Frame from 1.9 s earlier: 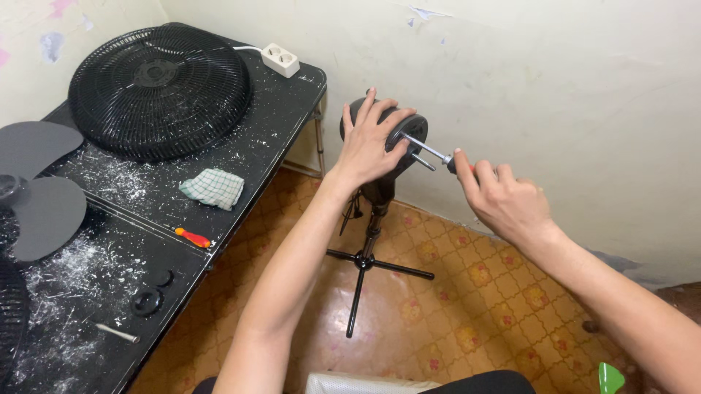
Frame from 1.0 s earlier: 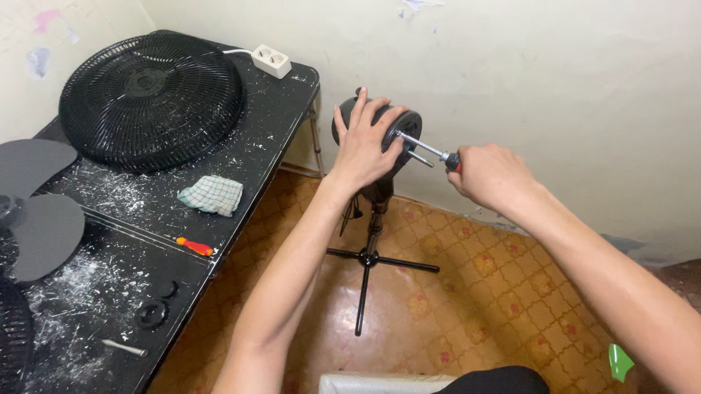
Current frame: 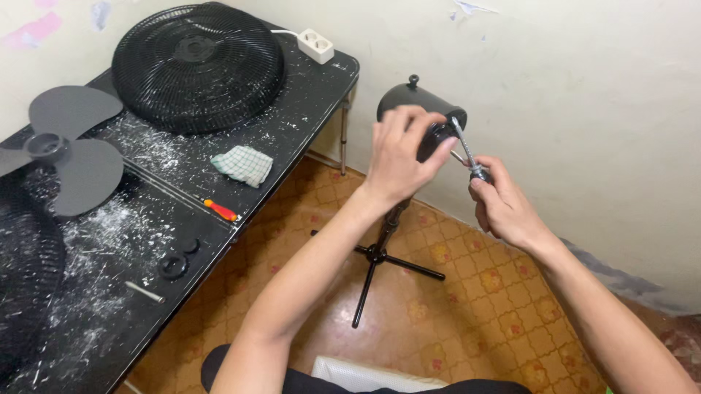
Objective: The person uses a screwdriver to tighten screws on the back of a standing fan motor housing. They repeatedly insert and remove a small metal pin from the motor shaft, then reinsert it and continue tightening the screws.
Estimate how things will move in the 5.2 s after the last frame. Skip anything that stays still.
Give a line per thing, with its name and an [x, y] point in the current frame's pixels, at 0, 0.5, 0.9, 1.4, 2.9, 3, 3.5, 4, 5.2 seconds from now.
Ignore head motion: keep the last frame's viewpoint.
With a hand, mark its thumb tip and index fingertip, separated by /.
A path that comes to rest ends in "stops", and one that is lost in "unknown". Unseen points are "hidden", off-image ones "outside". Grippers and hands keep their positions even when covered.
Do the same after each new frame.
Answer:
large red and black screwdriver: [475, 170] [383, 169] [257, 151] [139, 191] [136, 217] stops
small silver screw: hidden hidden hidden hidden hidden hidden hidden [384, 140] [432, 165]
left hand: [450, 146]/[440, 118] [381, 177]/[375, 166] [260, 157]/[255, 146] [145, 198]/[132, 186] [153, 240]/[145, 237] [150, 240]/[147, 239] [168, 177]/[164, 174] [374, 140]/[385, 136] [389, 123]/[452, 98]
right hand: [475, 180]/[466, 165] [376, 193]/[393, 157] [336, 208]/[343, 160] [339, 198]/[337, 158] [344, 208]/[336, 170] [348, 208]/[340, 173] [377, 198]/[373, 168] [409, 166]/[410, 148] [486, 183]/[448, 165]

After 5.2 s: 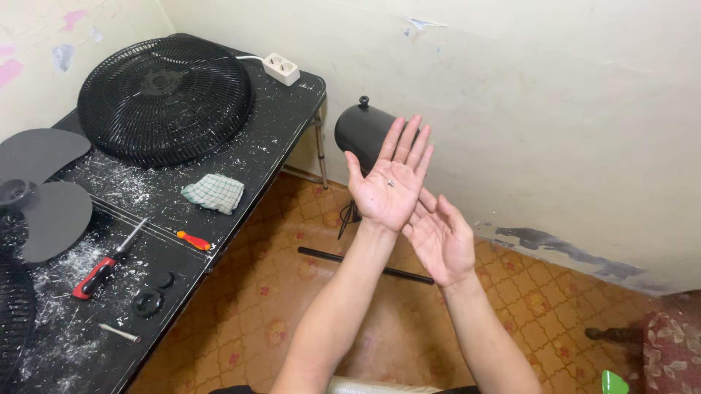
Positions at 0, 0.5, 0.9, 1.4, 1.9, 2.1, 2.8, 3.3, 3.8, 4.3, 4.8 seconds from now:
black standing fan with motor housing: [361, 140] [361, 140] [361, 140] [361, 140] [361, 140] [378, 166] [384, 162] [383, 164] [388, 172] [387, 173] [392, 177]
small silver screw: [390, 183] [384, 188] [380, 210] [389, 205] [396, 201] [391, 184] hidden hidden hidden hidden hidden
left hand: [343, 147]/[401, 117] [338, 153]/[399, 124] [349, 168]/[405, 152] [363, 193]/[404, 185] [382, 187]/[349, 148] [381, 182]/[352, 127] [395, 199]/[351, 156] [390, 192]/[380, 165] [394, 205]/[393, 185] [407, 196]/[397, 178] [411, 191]/[403, 187]
right hand: [442, 197]/[406, 181] [435, 205]/[400, 190] [408, 218]/[403, 207] [390, 243]/[392, 234] [399, 207]/[402, 199] [393, 190]/[395, 182] [428, 155]/[420, 163] [424, 161]/[416, 169] [439, 156]/[431, 159] [406, 122]/[406, 122] [407, 105]/[410, 115]

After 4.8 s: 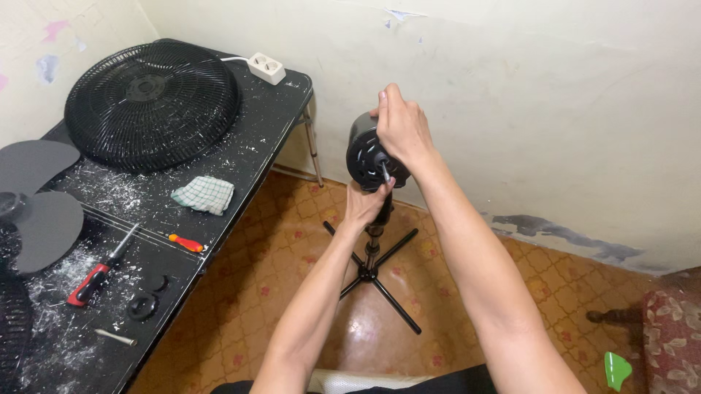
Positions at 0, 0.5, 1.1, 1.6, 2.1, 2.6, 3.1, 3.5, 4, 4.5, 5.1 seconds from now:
black standing fan with motor housing: [372, 166] [383, 170] [390, 166] [388, 159] [392, 159] [393, 158] [394, 158] [392, 157] [382, 158] stops
small silver screw: hidden hidden [425, 161] [413, 160] [414, 162] [416, 164] [417, 170] [403, 175] [399, 167] [399, 168] hidden
left hand: [394, 179]/[386, 176] [393, 194]/[374, 162] [375, 145]/[367, 125] [393, 183]/[349, 144] [389, 175]/[355, 144] [389, 173]/[377, 155] [391, 174]/[363, 144] [392, 176]/[366, 148] [390, 174]/[366, 151] stops
right hand: [382, 94]/[386, 104] [410, 100]/[412, 104] [427, 162]/[430, 157] [414, 164]/[418, 160] [416, 166]/[418, 161] [417, 168]/[422, 164] [421, 176]/[421, 169] [409, 182]/[409, 176] [399, 173]/[401, 168] [397, 170]/[402, 165] [394, 171]/[437, 139]

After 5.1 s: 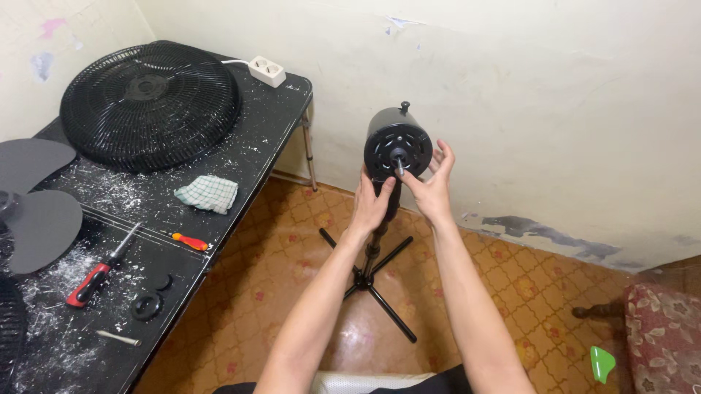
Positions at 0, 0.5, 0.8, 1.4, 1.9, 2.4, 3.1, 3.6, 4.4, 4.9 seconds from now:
black standing fan with motor housing: [394, 161] [396, 162] [395, 163] [392, 167] [384, 167] [380, 165] [384, 169] [385, 171] [386, 168] [391, 167]
small red and yellow screwdriver: [192, 242] [192, 242] [192, 242] [192, 242] [192, 242] [192, 242] [189, 223] [340, 206] [361, 199] [381, 205]
left hand: [392, 177]/[369, 155] [391, 174]/[367, 149] [389, 175]/[373, 152] [293, 195]/[280, 177] [153, 259]/[163, 249] [129, 291]/[132, 282] [193, 231]/[185, 217] [346, 207]/[333, 198] [367, 202]/[356, 192] [387, 205]/[379, 196]
right hand: [400, 173]/[441, 142] [399, 174]/[423, 131] [398, 170]/[423, 129] [392, 171]/[415, 131] [389, 172]/[407, 133] [385, 172]/[402, 135] [389, 176]/[409, 135] [389, 177]/[411, 133] [391, 177]/[413, 135] [396, 177]/[414, 138]

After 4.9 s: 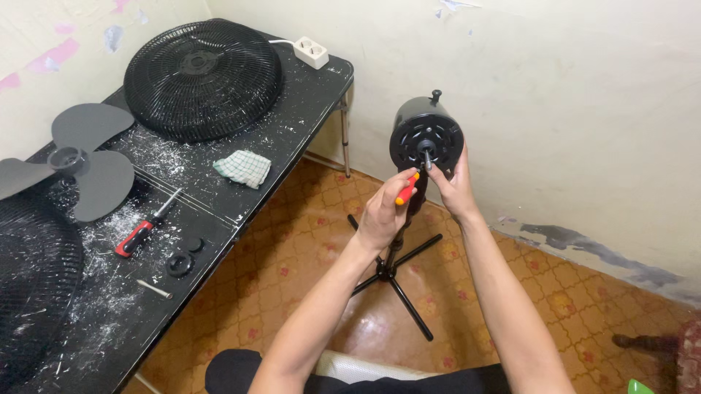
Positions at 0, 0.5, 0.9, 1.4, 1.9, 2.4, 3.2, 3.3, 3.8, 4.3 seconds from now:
black standing fan with motor housing: [423, 153] [425, 153] [428, 153] [441, 161] [437, 163] [452, 157] [462, 164] [455, 160] [444, 159] [445, 155]
small red and yellow screwdriver: [407, 190] [414, 187] [407, 179] [399, 171] [396, 177] [396, 162] [414, 165] [404, 160] [403, 160] [407, 153]
left hand: [413, 191]/[405, 179] [421, 188]/[414, 174] [416, 182]/[403, 167] [407, 172]/[395, 160] [405, 176]/[391, 166] [404, 162]/[394, 152] [422, 167]/[415, 155] [413, 164]/[407, 155] [407, 163]/[401, 154] [402, 159]/[401, 147]
right hand: [427, 164]/[451, 126] [433, 179]/[451, 144] [412, 185]/[416, 166] [414, 185]/[431, 169] [411, 189]/[419, 168] [423, 177]/[450, 158] [520, 131]/[512, 120] [511, 125]/[508, 115] [493, 114]/[489, 112] [494, 111]/[495, 113]

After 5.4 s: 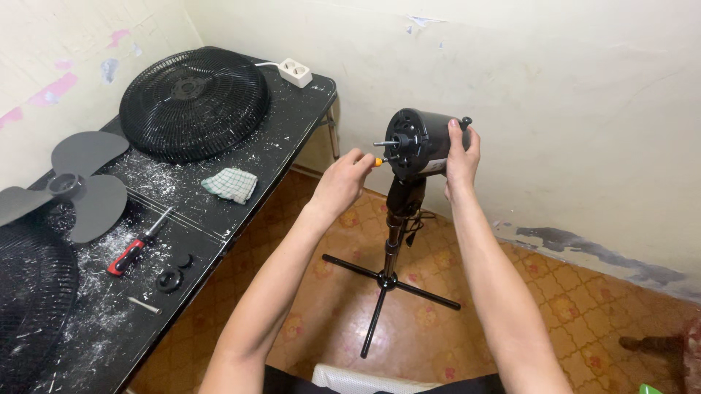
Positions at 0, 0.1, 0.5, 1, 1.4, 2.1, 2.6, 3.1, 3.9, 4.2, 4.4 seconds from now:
black standing fan with motor housing: [416, 164] [417, 163] [416, 161] [415, 152] [411, 147] [406, 136] [407, 137] [407, 130] [407, 135] stops
small red and yellow screwdriver: [376, 163] [372, 164] [376, 159] [372, 151] [371, 146] [366, 137] [368, 131] [368, 125] [365, 128] [373, 128] [371, 127]
left hand: [367, 169]/[371, 162] [372, 170]/[369, 165] [373, 166]/[374, 159] [369, 152]/[366, 155] [369, 148]/[366, 149] [365, 141]/[360, 137] [358, 139]/[364, 124] [366, 131]/[362, 127] [366, 131]/[358, 121] [360, 141]/[367, 130] [368, 132]/[365, 126]
right hand: [454, 122]/[466, 125] [455, 122]/[464, 123] [453, 121]/[464, 124] [453, 110]/[467, 115] [398, 162]/[476, 129] [380, 149]/[458, 125] [382, 152]/[459, 130] [381, 145]/[456, 121] [381, 151]/[458, 126] stops

